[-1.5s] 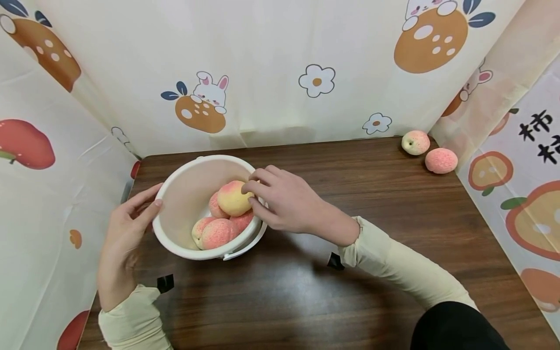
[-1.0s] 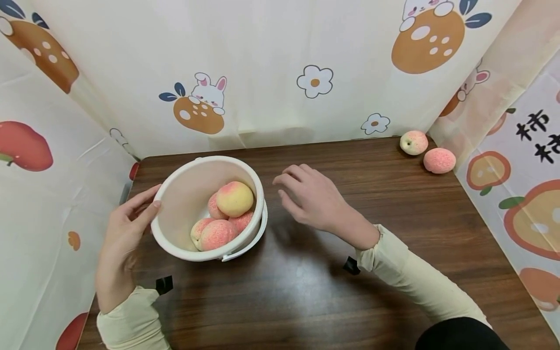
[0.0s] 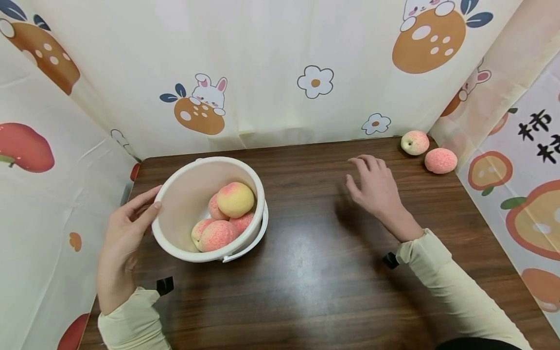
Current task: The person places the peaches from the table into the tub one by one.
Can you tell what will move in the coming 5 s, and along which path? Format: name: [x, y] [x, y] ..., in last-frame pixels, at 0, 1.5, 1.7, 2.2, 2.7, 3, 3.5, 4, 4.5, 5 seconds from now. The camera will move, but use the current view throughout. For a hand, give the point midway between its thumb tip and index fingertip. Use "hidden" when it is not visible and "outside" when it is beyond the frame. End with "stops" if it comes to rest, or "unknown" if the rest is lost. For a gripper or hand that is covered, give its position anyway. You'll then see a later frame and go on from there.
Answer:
pink speckled peach: [440, 160] [440, 160] [439, 159] [437, 156] [440, 157] [439, 157] [430, 165] [413, 172] [389, 176] [362, 179]
right hand: [352, 168] [437, 151] [438, 152] [433, 156] [438, 154] [437, 155] [427, 161] [409, 165] [381, 167] [356, 168]

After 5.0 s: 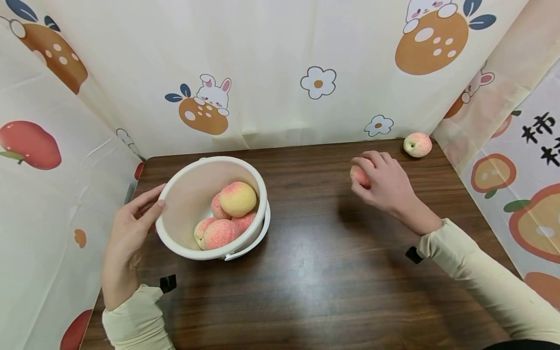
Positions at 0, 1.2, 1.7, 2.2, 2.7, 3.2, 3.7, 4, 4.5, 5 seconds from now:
pink speckled peach: [363, 175] [272, 190] [233, 191] [205, 191] [196, 199] hidden hidden hidden [200, 207] [200, 207]
right hand: [358, 170] [261, 194] [227, 198] [200, 200] [188, 206] [193, 219] [190, 220] [186, 216] [198, 204] [209, 205]

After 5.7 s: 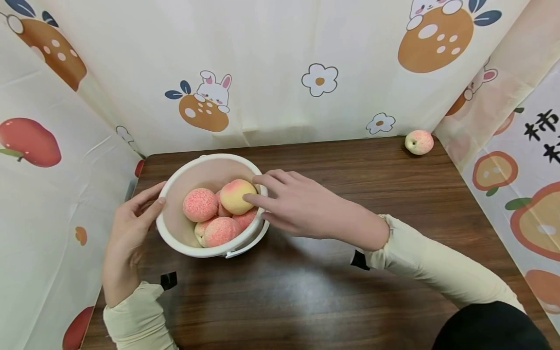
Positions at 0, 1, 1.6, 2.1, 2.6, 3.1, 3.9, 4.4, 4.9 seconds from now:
pale yellow and pink peach: [419, 142] [419, 142] [419, 142] [418, 140] [417, 140] [416, 139] [413, 139] [411, 140] [401, 143]
right hand: [255, 208] [353, 163] [395, 142] [414, 131] [421, 132] [418, 133] [411, 133] [409, 136] [397, 140]

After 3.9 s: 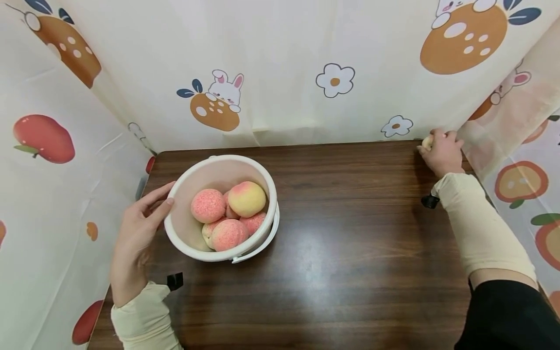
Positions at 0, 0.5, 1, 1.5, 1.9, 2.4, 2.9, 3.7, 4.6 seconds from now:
pale yellow and pink peach: [433, 144] [431, 145] [420, 149] [406, 152] [394, 157] [378, 163] [361, 167] [316, 178] [236, 198]
right hand: [429, 137] [428, 140] [415, 144] [400, 149] [385, 153] [369, 158] [351, 164] [303, 176] [222, 200]

